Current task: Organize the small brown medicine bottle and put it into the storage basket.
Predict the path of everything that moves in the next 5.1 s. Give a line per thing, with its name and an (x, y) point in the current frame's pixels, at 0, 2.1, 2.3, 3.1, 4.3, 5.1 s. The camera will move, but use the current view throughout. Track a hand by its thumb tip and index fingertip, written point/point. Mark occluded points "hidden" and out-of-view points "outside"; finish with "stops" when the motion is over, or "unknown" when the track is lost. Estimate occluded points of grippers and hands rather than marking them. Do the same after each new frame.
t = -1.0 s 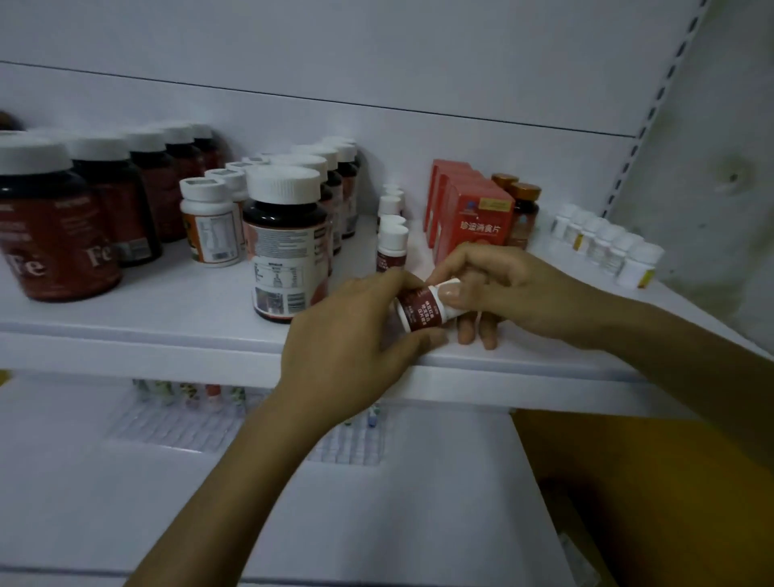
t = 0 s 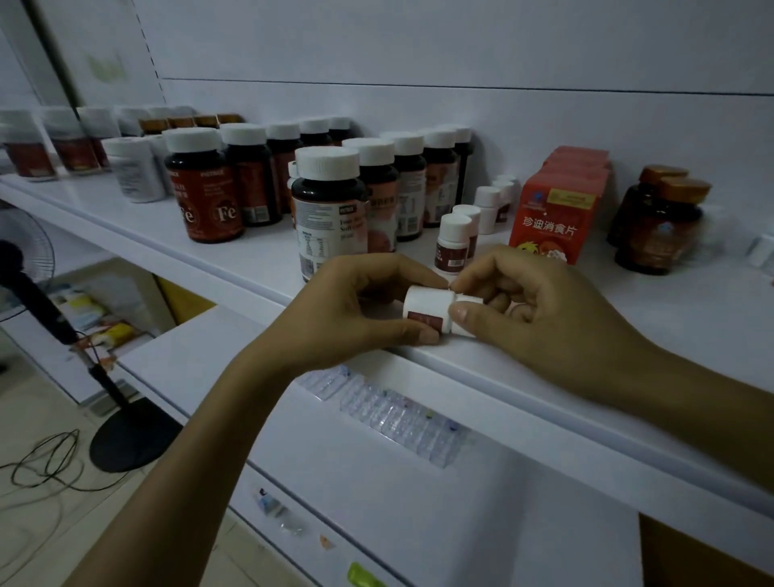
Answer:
small white bottle with brown label: (440, 311) (474, 205) stops
small white bottle with brown label: (486, 207) (486, 207) (486, 207) (468, 173) (460, 262) (454, 273)
left hand: (439, 333)/(445, 286) (464, 280)/(478, 245) (465, 277)/(481, 246) (450, 270)/(463, 195) (455, 287)/(471, 241) (464, 301)/(469, 264)
right hand: (448, 308)/(449, 288) (460, 183)/(466, 191) (467, 173)/(477, 180) (488, 165)/(486, 139) (473, 283)/(469, 234) (468, 286)/(467, 248)

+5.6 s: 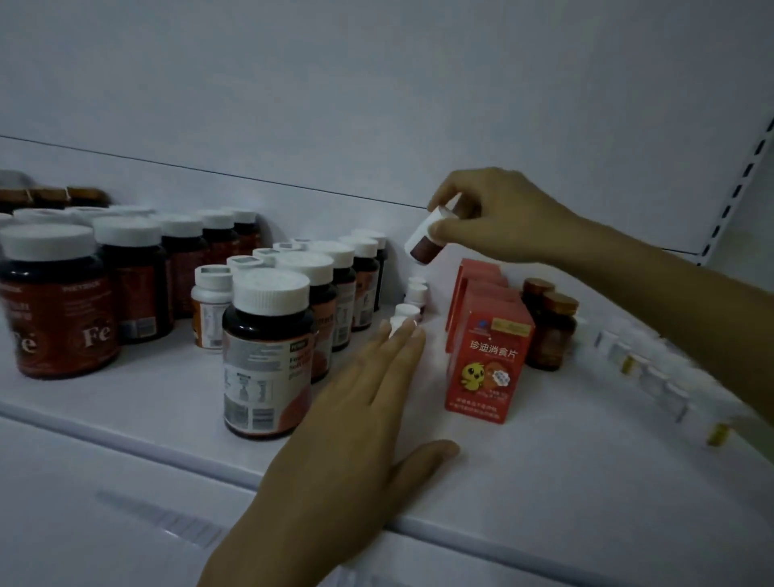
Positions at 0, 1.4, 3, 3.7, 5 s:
small white bottle with brown label: (431, 235) (414, 304) (414, 304) (414, 304) hidden
small white bottle with brown label: (416, 297) hidden (424, 407) (409, 399) hidden
left hand: (467, 464)/(432, 320) (405, 405)/(418, 313) (433, 412)/(436, 402) (424, 442)/(419, 390) unknown
right hand: (429, 226)/(428, 210) (410, 289)/(426, 283) (424, 433)/(423, 385) (439, 397)/(434, 382) unknown

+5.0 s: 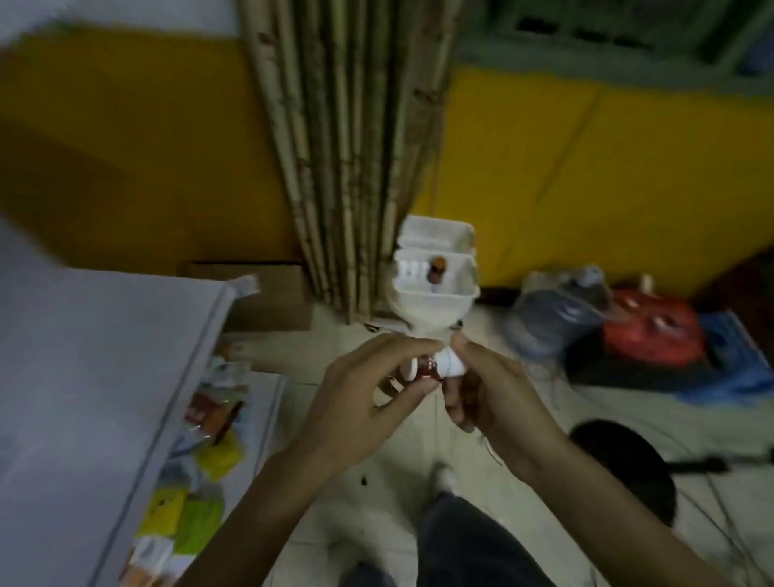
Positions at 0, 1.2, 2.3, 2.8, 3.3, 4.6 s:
small white bottle with brown label: (437, 366) (493, 250) (455, 272) (455, 272) hidden hidden
left hand: (432, 378)/(442, 342) (495, 233)/(492, 234) (461, 275)/(449, 260) (432, 289)/(411, 246) outside unknown
right hand: (453, 337)/(444, 388) (508, 239)/(507, 237) (468, 267)/(469, 257) (444, 282)/(422, 249) (10, 286)/outside unknown

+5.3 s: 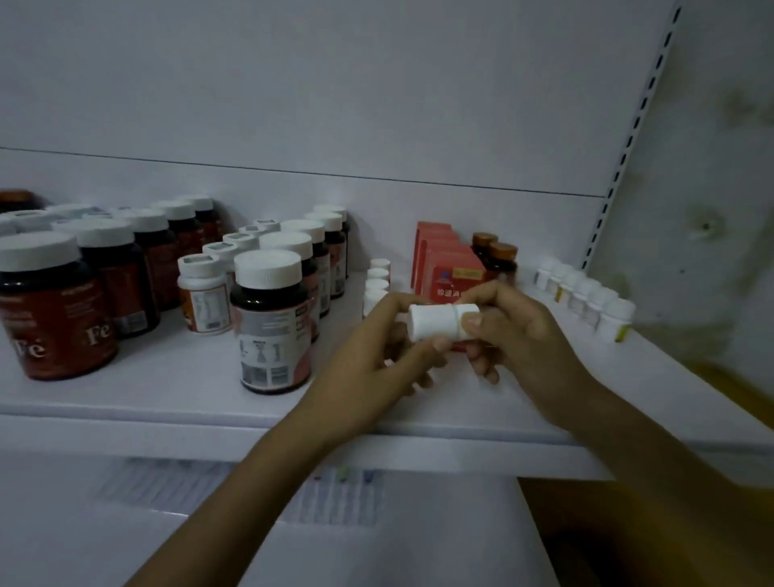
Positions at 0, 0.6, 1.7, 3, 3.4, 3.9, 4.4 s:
small white bottle with brown label: (443, 322) (438, 343) (436, 347) outside hidden hidden hidden
left hand: (447, 344)/(441, 315) (435, 367)/(436, 342) (441, 371)/(443, 341) outside unknown
right hand: (466, 322)/(457, 317) (454, 310)/(443, 346) (457, 320)/(437, 355) outside unknown

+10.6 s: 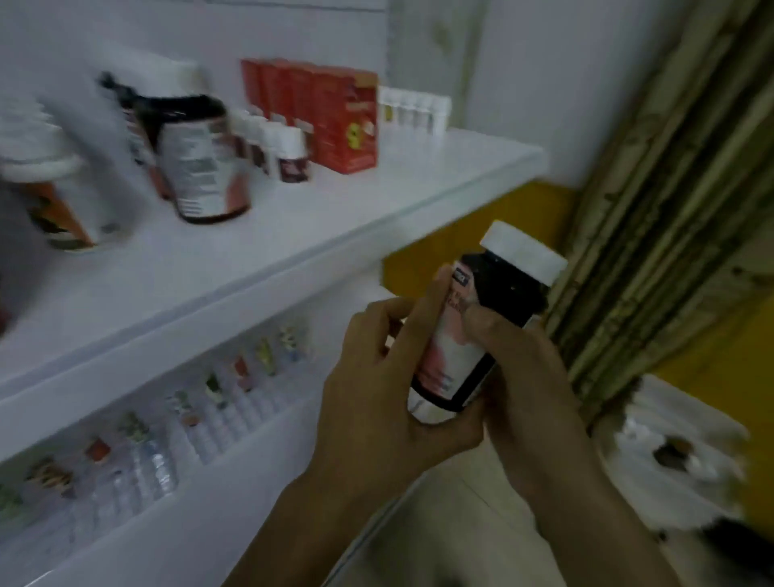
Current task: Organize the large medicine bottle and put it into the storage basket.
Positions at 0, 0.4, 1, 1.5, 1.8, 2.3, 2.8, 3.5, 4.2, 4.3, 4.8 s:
large dark bottle with pink and white label: hidden (690, 516) outside outside (768, 414) (702, 423) (656, 445) (679, 419) hidden hidden hidden

